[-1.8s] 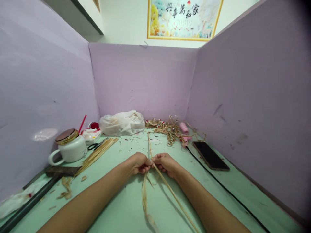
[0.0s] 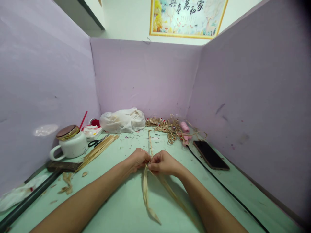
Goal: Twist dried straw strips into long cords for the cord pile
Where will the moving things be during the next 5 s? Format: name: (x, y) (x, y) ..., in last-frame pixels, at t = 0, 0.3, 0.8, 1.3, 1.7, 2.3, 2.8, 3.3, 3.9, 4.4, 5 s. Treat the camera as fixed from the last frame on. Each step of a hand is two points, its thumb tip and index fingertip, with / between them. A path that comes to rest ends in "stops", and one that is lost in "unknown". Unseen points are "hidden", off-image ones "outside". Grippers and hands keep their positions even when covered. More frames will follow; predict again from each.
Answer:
left hand: (151, 161)/(148, 160) (152, 159)/(148, 159) (148, 163)/(148, 165) (155, 170)/(154, 171) (152, 162)/(153, 164) (151, 163)/(149, 162) (152, 162)/(148, 161) (151, 163)/(149, 163) (120, 142)/(121, 143) (108, 144)/(108, 144) (108, 144)/(108, 143)
right hand: (152, 165)/(153, 169) (154, 157)/(154, 158) (152, 162)/(153, 164) (153, 163)/(153, 162) (152, 162)/(153, 162) (157, 167)/(156, 169) (153, 169)/(155, 171) (152, 162)/(153, 166) (149, 162)/(153, 166) stops

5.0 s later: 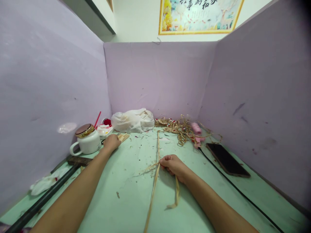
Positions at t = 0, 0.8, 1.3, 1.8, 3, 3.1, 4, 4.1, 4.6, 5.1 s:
dried straw strip: (120, 139) (141, 170) (142, 170) (138, 173) (143, 196) (139, 196) (138, 194) (138, 194) (148, 204) (147, 202)
left hand: (119, 142)/(119, 142) (148, 165)/(149, 166) (156, 167)/(155, 164) (155, 164)/(152, 164) (162, 166)/(157, 166) (163, 166)/(157, 164) (162, 164)/(160, 165) (160, 163)/(159, 164) (160, 164)/(157, 163) (160, 161)/(158, 162)
right hand: (159, 162)/(163, 167) (160, 163)/(162, 166) (160, 164)/(162, 166) (160, 163)/(162, 166) (161, 164)/(162, 164) (162, 164)/(162, 164) (162, 163)/(164, 165) (162, 162)/(163, 166) (165, 167)/(165, 169) (162, 167)/(162, 170)

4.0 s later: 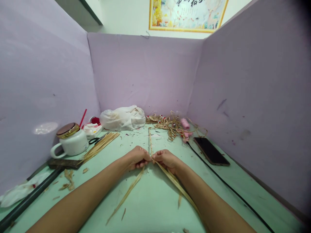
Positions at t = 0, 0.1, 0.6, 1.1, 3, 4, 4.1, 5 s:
dried straw strip: (128, 192) (128, 192) (138, 200) (137, 198) hidden hidden hidden hidden
left hand: (152, 160)/(151, 161) (151, 160)/(149, 160) (150, 160)/(147, 159) (150, 157)/(148, 158) (157, 174)/(154, 174) (151, 163)/(148, 165) (150, 162)/(147, 163) (151, 160)/(146, 161)

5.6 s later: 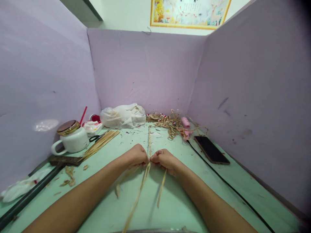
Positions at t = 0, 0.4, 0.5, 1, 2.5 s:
braided straw cord: (149, 159) (149, 150) (149, 152) (150, 157) (152, 154)
left hand: (148, 163)/(147, 164) (152, 169)/(151, 171) (153, 171)/(153, 172) (152, 163)/(151, 165) (153, 159)/(151, 160)

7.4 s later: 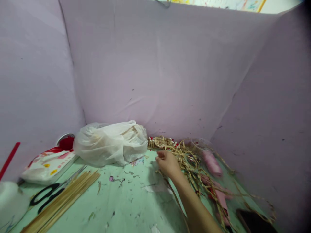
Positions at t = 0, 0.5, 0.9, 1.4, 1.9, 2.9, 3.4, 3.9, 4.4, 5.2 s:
braided straw cord: (168, 183) (121, 162) (128, 163) (140, 148) (140, 165) (133, 173) (134, 172) (141, 169) (154, 166) (152, 167)
right hand: (157, 157)/(156, 154) (142, 169)/(138, 175) unknown

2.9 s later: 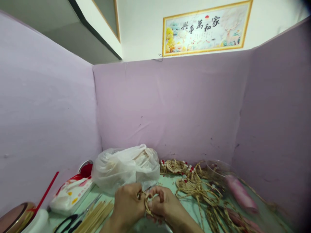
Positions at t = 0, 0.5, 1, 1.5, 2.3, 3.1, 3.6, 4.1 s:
braided straw cord: (147, 203) (147, 203) (155, 199) (169, 197) (167, 198) (168, 202) (168, 201) (169, 206)
left hand: (139, 193)/(140, 200) (137, 194)/(139, 199) (147, 205)/(149, 209) (164, 203)/(165, 203) (163, 205)/(163, 209) (163, 210)/(164, 216) (164, 217)/(161, 218) (168, 213)/(162, 212)
right hand: (146, 202)/(149, 199) (146, 202)/(151, 209) (162, 201)/(161, 203) (173, 193)/(171, 195) (172, 197)/(168, 197) (176, 208)/(174, 213) (176, 213)/(174, 217) (182, 197)/(177, 192)

